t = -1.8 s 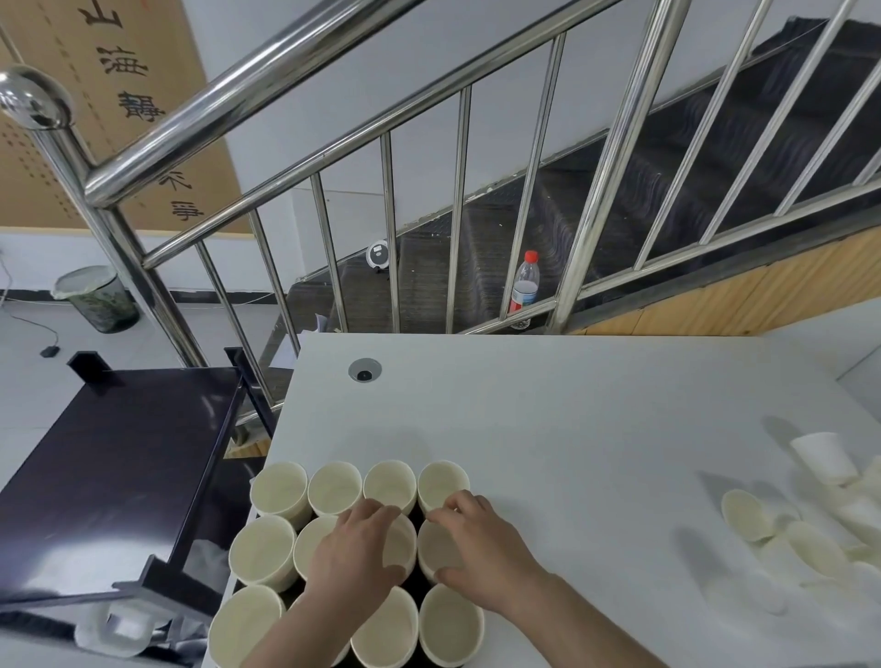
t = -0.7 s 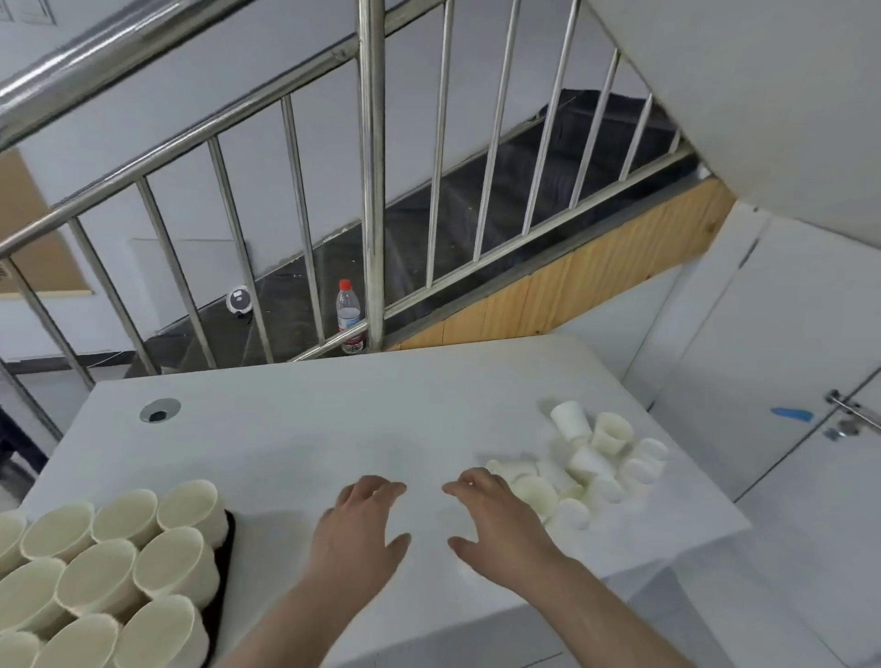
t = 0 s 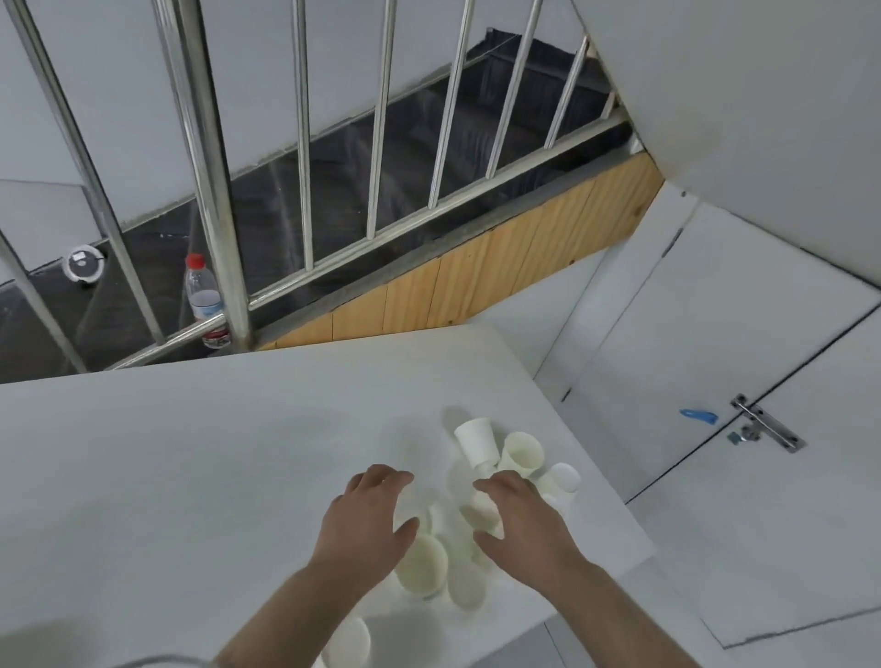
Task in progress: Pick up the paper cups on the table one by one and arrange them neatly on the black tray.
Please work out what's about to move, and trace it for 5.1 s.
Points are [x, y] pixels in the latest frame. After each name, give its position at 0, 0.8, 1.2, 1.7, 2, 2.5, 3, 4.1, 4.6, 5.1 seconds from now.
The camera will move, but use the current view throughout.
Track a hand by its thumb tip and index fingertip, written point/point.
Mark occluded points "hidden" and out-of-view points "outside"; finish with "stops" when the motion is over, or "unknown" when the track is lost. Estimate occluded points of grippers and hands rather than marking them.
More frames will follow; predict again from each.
white paper cup: [478, 443] [471, 441] [453, 426] [442, 442] [452, 435] [457, 441] [450, 433] outside outside outside
white paper cup: [520, 455] [520, 455] [520, 455] [520, 455] [518, 456] [515, 460] [502, 445] [383, 652] outside outside
left hand: [418, 507]/[416, 460] [416, 434]/[412, 405] [413, 432]/[406, 404] [416, 445]/[410, 412] [455, 446]/[450, 405] [456, 448]/[465, 413] [453, 438]/[455, 397] outside/[268, 643] outside outside
right hand: [472, 524]/[471, 474] [467, 440]/[473, 417] [451, 433]/[459, 434] [443, 458]/[441, 436] [477, 450]/[478, 417] [510, 457]/[518, 427] [498, 448]/[498, 408] outside/[357, 609] outside outside

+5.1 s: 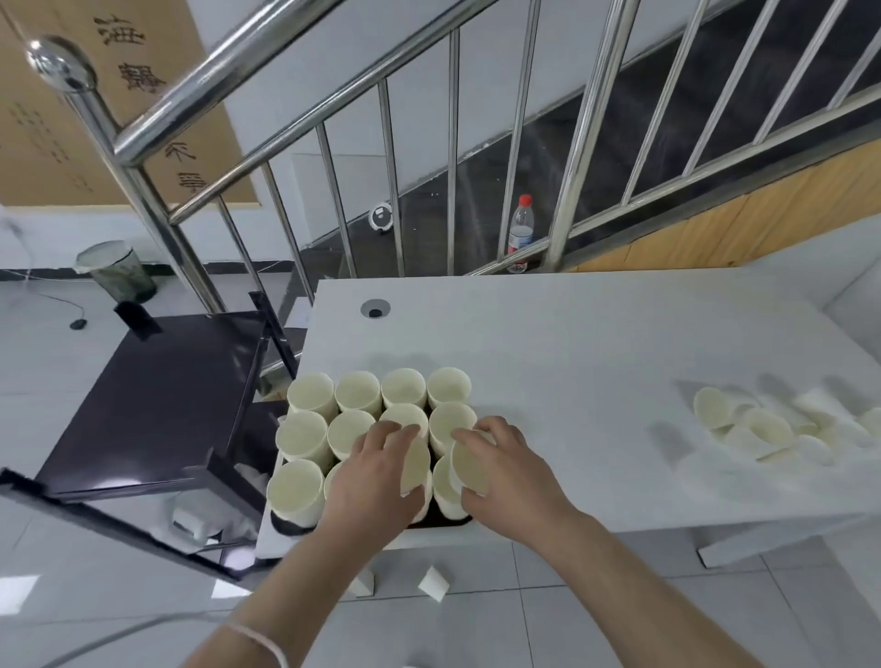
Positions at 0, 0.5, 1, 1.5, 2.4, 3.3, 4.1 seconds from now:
white paper cup: [413, 467] [416, 478] [416, 480] stops
white paper cup: [469, 464] [451, 478] [451, 482] stops
white paper cup: [705, 477] [705, 477] [705, 477] [705, 477] [705, 477] [705, 477] [707, 399]
left hand: [424, 477]/[417, 413] [422, 487]/[423, 433] [420, 490]/[423, 436] [434, 477]/[431, 431] [795, 481]/[788, 431] [730, 410]/[715, 377] [745, 414]/[703, 363]
right hand: [471, 482]/[452, 427] [450, 491]/[440, 436] [453, 492]/[442, 440] [461, 488]/[452, 437] [836, 493]/[827, 437] [742, 442]/[723, 400] [748, 381]/[732, 369]

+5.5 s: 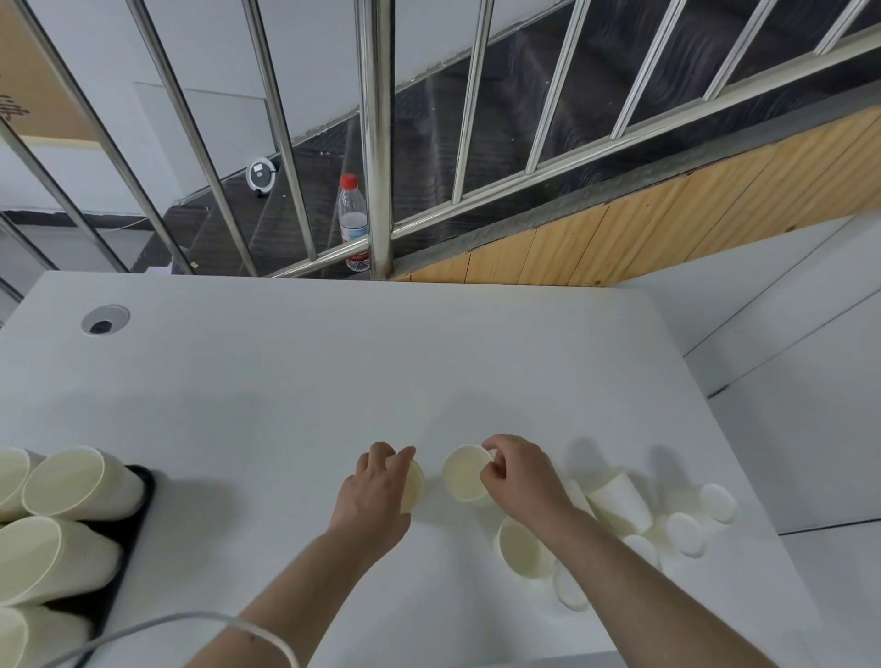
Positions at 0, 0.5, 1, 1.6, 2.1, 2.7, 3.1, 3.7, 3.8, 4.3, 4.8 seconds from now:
white paper cup: [410, 486] [410, 493] [409, 493] outside outside outside outside outside outside outside outside
white paper cup: [468, 474] [464, 491] [465, 491] [377, 639] outside outside outside outside outside outside outside
left hand: [405, 502]/[412, 439] [415, 518]/[416, 450] [405, 511]/[413, 448] outside/[283, 589] outside outside outside outside outside outside outside
right hand: [494, 462]/[482, 445] [457, 494]/[467, 443] [464, 513]/[459, 448] outside/[362, 581] outside outside outside outside outside outside outside/[58, 608]

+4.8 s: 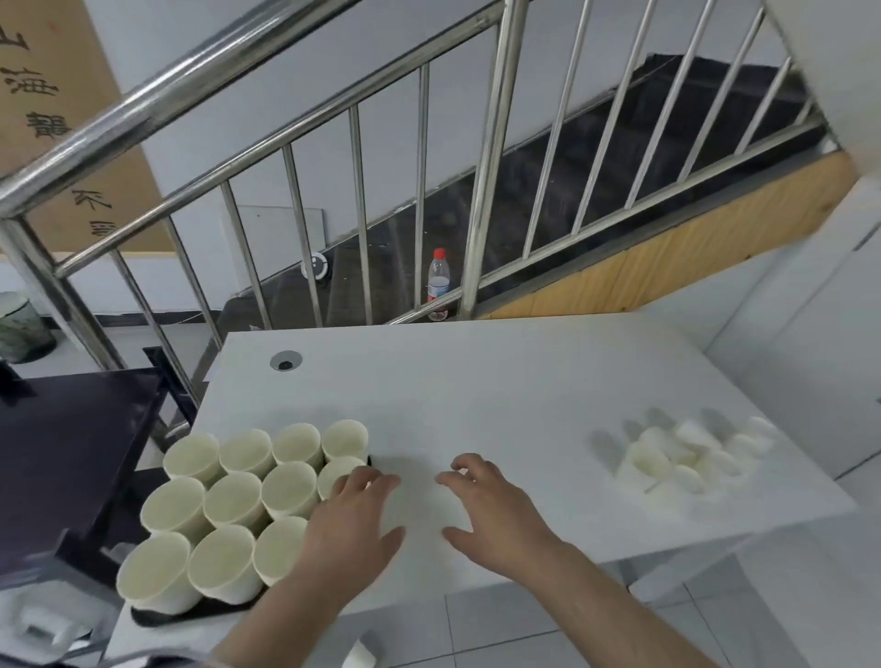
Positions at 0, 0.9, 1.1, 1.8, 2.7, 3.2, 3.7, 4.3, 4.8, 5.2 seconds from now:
white paper cup: [643, 466] [643, 466] [643, 466] [626, 447] [611, 442] [608, 425] [601, 435] [553, 501] [381, 504] [232, 469]
white paper cup: [668, 445] [668, 445] [668, 445] [668, 444] [657, 431] [654, 416] [665, 420] [646, 493] [464, 492] [281, 453]
left hand: [409, 515]/[405, 461] [648, 468]/[642, 430] [662, 464]/[656, 425] [636, 446]/[634, 413] [627, 443]/[621, 407] [620, 423]/[617, 388] [617, 436]/[612, 397] [579, 518]/[574, 457] [393, 528]/[383, 461] [222, 483]/[214, 423]
right hand: [442, 520]/[434, 467] [697, 478]/[684, 439] [704, 460]/[690, 426] [702, 449]/[670, 436] [655, 428]/[644, 406] [652, 430]/[637, 393] [659, 438]/[643, 393] [630, 511]/[612, 448] [456, 510]/[440, 445] [293, 475]/[284, 415]

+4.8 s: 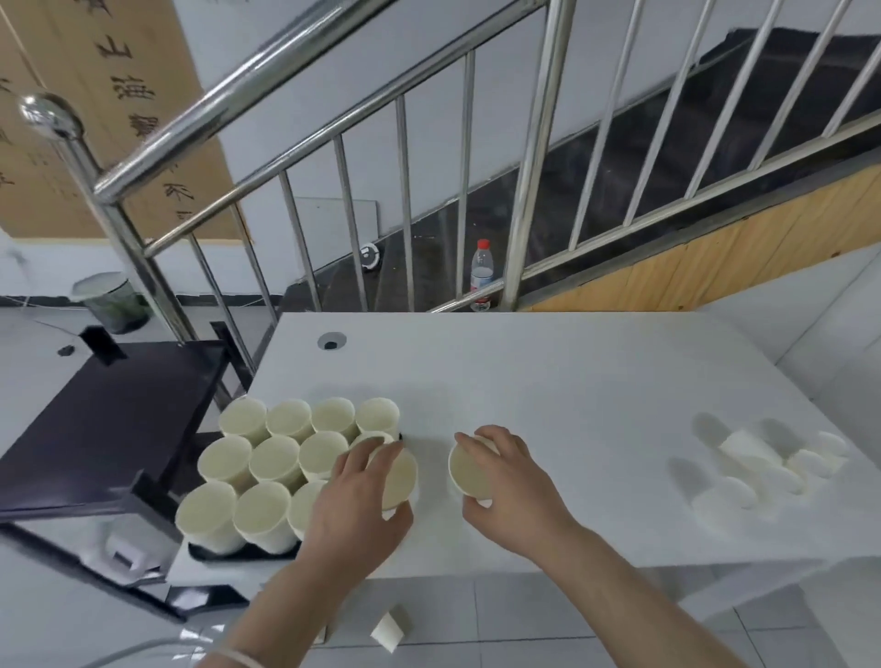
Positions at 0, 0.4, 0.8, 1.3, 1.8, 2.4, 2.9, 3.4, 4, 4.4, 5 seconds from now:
white paper cup: [398, 477] [268, 431] [235, 442] [246, 463] [250, 468] [218, 465] [218, 465] hidden hidden hidden hidden
white paper cup: [471, 468] [306, 416] [239, 420] [240, 437] [241, 441] [263, 445] [285, 449] hidden hidden hidden hidden
white paper cup: [749, 450] [749, 450] [749, 450] [749, 450] [749, 450] [749, 450] [749, 450] [749, 450] [740, 450] [723, 454] [686, 412]
left hand: [403, 497]/[399, 434] [257, 440]/[254, 386] [213, 442]/[213, 392] [234, 451]/[234, 407] [231, 454]/[233, 416] [277, 423]/[279, 388] [498, 464]/[494, 420] [658, 476]/[648, 433] [696, 421]/[688, 395] [674, 416]/[664, 391] [677, 411]/[660, 373]
right hand: [465, 487]/[454, 424] [318, 439]/[314, 384] [246, 446]/[255, 396] [249, 467]/[259, 417] [259, 466]/[265, 432] [324, 431]/[324, 394] [549, 465]/[550, 423] [722, 488]/[714, 449] [748, 446]/[750, 411] [733, 448]/[728, 417] [699, 416]/[688, 377]

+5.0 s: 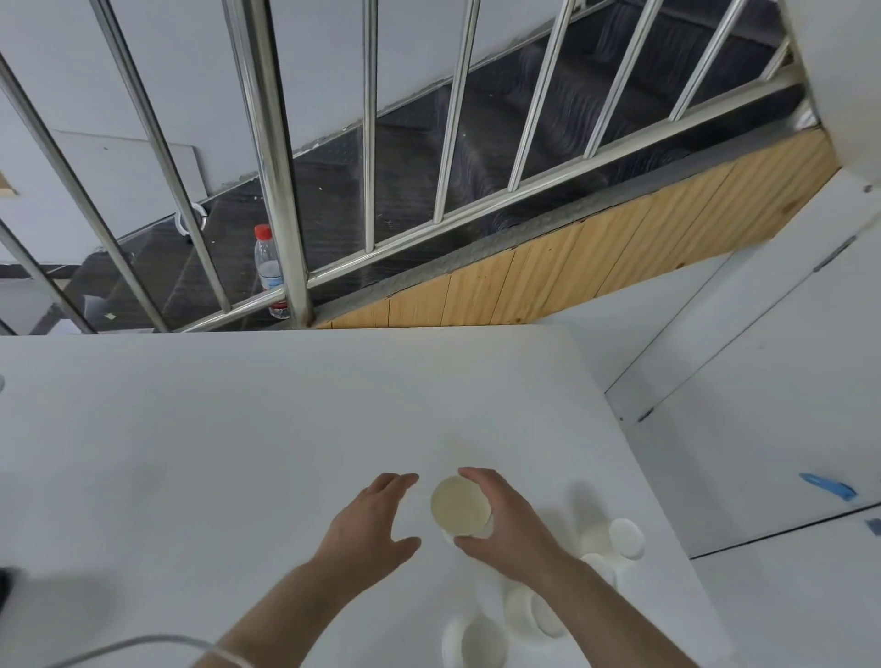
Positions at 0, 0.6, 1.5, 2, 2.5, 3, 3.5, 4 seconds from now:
white paper cup: [461, 505] [419, 527] [392, 601] [407, 607] [404, 601] [401, 596] [398, 591] [390, 548]
white paper cup: [475, 643] [475, 643] [469, 647] [473, 570] [456, 550] [461, 554] [464, 548] [452, 553]
left hand: [423, 532]/[418, 465] [391, 518]/[413, 506] [374, 582]/[372, 539] [440, 622]/[420, 537] [455, 599]/[440, 523] [455, 604]/[446, 513] [391, 617]/[404, 539] [391, 567]/[395, 493]
right hand: [456, 532]/[459, 465] [443, 554]/[440, 475] outside/[455, 594] [480, 582]/[472, 535] [493, 531]/[493, 516] [488, 551]/[472, 534] [490, 549]/[479, 523] [453, 572]/[444, 509]

